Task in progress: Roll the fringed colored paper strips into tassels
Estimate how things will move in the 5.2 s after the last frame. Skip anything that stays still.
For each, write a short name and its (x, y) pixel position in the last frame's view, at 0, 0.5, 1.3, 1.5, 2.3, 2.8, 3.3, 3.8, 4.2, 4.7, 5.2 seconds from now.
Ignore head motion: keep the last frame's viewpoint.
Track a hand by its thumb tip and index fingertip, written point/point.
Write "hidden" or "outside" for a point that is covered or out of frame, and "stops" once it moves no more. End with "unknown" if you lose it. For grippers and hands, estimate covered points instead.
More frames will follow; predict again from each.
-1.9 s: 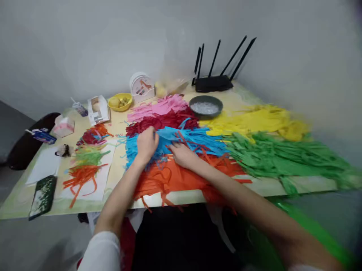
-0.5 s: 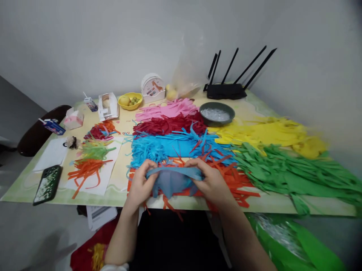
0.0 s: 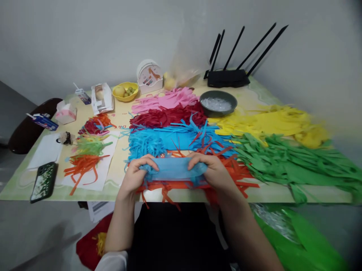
blue fringed paper strip: (173, 169) (171, 168) (171, 167) (171, 166) (172, 165) (172, 165) (172, 167) (172, 178) (171, 183) (176, 168) (169, 180)
left hand: (149, 171)/(157, 172) (160, 166)/(156, 160) (154, 168)/(158, 174) (158, 167)/(155, 167) (156, 166)/(160, 168) (160, 166)/(161, 165) (160, 168)/(162, 168) (168, 178)/(170, 182) (162, 178)/(172, 177) (173, 165)/(177, 163) (168, 163)/(168, 167)
right hand: (192, 167)/(188, 171) (187, 165)/(187, 169) (191, 165)/(187, 170) (186, 166)/(187, 170) (190, 167)/(186, 168) (186, 166)/(183, 165) (187, 170)/(183, 171) (187, 182)/(178, 189) (170, 183)/(169, 187) (174, 166)/(172, 166) (213, 94)/(220, 102)

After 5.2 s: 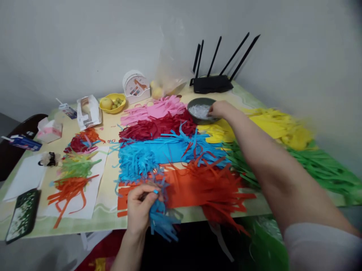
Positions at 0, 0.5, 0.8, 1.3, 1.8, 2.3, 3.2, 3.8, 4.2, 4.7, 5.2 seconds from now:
blue fringed paper strip: (160, 213) (156, 198) (156, 202) (156, 210) (156, 211) (157, 209) (158, 217) (157, 212) (157, 213) (155, 210) (149, 215)
small clear plastic fastener: hidden (187, 117) (160, 174) (163, 187) (163, 192) (165, 189) (166, 193) (166, 194) (166, 194) (165, 193) (158, 199)
left hand: (158, 192)/(159, 194) (154, 178)/(155, 174) (158, 182)/(157, 180) (161, 192)/(160, 190) (161, 194)/(160, 195) (160, 192)/(161, 193) (164, 194)/(167, 194) (165, 196)/(167, 198) (163, 195)/(166, 193) (162, 197)/(164, 194) (159, 201)/(155, 196)
right hand: (200, 104)/(207, 112) (189, 116)/(188, 117) (166, 178)/(162, 178) (167, 188)/(162, 187) (164, 194)/(162, 194) (164, 192)/(161, 191) (165, 193)/(167, 194) (167, 196)/(166, 198) (167, 194)/(165, 194) (166, 194)/(164, 194) (159, 199)/(157, 199)

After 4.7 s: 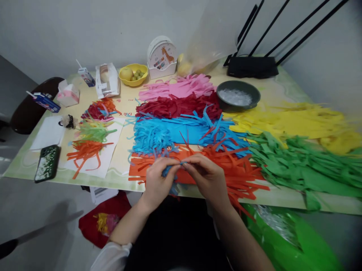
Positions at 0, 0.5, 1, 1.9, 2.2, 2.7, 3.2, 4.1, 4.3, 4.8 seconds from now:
blue fringed paper strip: (171, 175) (166, 178) (158, 182) (79, 155) (82, 157) stops
dark red fringed paper strip: (178, 106) (178, 106) (178, 106) (178, 106) (178, 106) (183, 105) (183, 106) (168, 98) (149, 95) (118, 110)
small clear plastic fastener: (182, 163) (175, 166) hidden hidden hidden hidden hidden hidden hidden hidden
left hand: (179, 166)/(181, 164) (176, 169)/(171, 164) (162, 168)/(159, 168) (104, 151)/(106, 147) (168, 120)/(172, 120) (178, 117)/(176, 116) (178, 112)/(176, 111) (142, 85)/(143, 87) (112, 79)/(113, 86) (122, 107)/(123, 107)
right hand: (183, 164)/(181, 164) (176, 167)/(174, 166) (171, 163)/(167, 166) (193, 155)/(189, 152) (183, 113)/(180, 106) (192, 110)/(191, 111) (192, 111)/(191, 112) (176, 108)/(179, 103) (178, 103)/(181, 98) (166, 125)/(166, 107)

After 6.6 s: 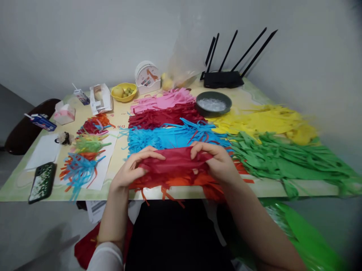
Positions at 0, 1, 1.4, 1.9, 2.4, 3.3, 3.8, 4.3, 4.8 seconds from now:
dark red fringed paper strip: (174, 163) (172, 168) (173, 166) (173, 164) (173, 164) (173, 162) (174, 163) (174, 174) (173, 173)
left hand: (153, 167)/(164, 161) (161, 164)/(156, 167) (157, 162)/(160, 161) (159, 165)/(156, 171) (161, 162)/(159, 164) (161, 163)/(161, 163) (159, 164)/(164, 162) (168, 174)/(172, 174) (162, 170)/(171, 169)
right hand: (194, 159)/(192, 161) (186, 164)/(187, 162) (194, 162)/(187, 162) (194, 163)/(190, 170) (188, 163)/(186, 164) (189, 162)/(185, 160) (188, 163)/(185, 164) (188, 175)/(181, 182) (173, 173)/(170, 178)

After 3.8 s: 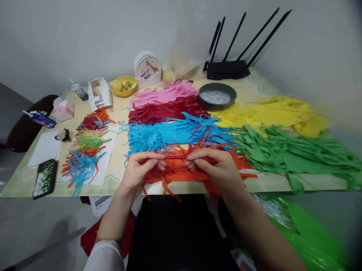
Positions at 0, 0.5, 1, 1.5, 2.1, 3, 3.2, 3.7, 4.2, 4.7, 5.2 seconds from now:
dark red fringed paper strip: (175, 159) (175, 170) (174, 169) (174, 162) (156, 159) (165, 167) stops
small clear plastic fastener: hidden hidden hidden hidden hidden hidden hidden hidden hidden (218, 91) (255, 127)
left hand: (160, 160)/(165, 158) (168, 170)/(173, 170) (163, 166)/(172, 165) (170, 153)/(174, 151) (146, 142)/(149, 144) (161, 146)/(162, 148) (162, 146)/(163, 148) (161, 147)/(161, 149) (157, 148)/(157, 152) (156, 148)/(156, 151) (152, 152)/(150, 154)
right hand: (190, 159)/(186, 160) (190, 171)/(182, 178) (173, 169)/(171, 174) (170, 154)/(169, 153) (209, 96)/(212, 92) (216, 100)/(215, 100) (207, 100)/(211, 98) (216, 96)/(218, 95) (205, 99)/(207, 95) (213, 89)/(215, 93) (256, 128)/(258, 132)

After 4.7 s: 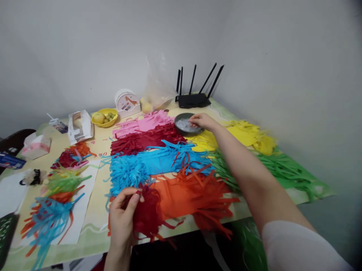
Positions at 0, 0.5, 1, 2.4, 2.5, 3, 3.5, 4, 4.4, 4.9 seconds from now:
dark red fringed paper strip: (147, 212) (148, 212) (160, 219) (149, 231) (149, 231) (149, 223) (150, 223) (149, 224) (150, 226) (150, 223)
small clear plastic fastener: (190, 123) (225, 157) (236, 190) (155, 207) (154, 206) (153, 202) (154, 203) stops
left hand: (137, 192)/(138, 194) (134, 197)/(132, 198) (148, 201)/(146, 202) (155, 209)/(156, 211) (154, 208)/(155, 209) (152, 204)/(155, 207) (153, 204)/(155, 204) (151, 207)/(153, 207) (153, 208)/(155, 210) (152, 211)/(154, 213)
right hand: (186, 121)/(188, 124) (226, 159)/(229, 161) (242, 194)/(239, 195) (156, 211)/(155, 204) (156, 210)/(155, 205) (155, 205)/(152, 204) stops

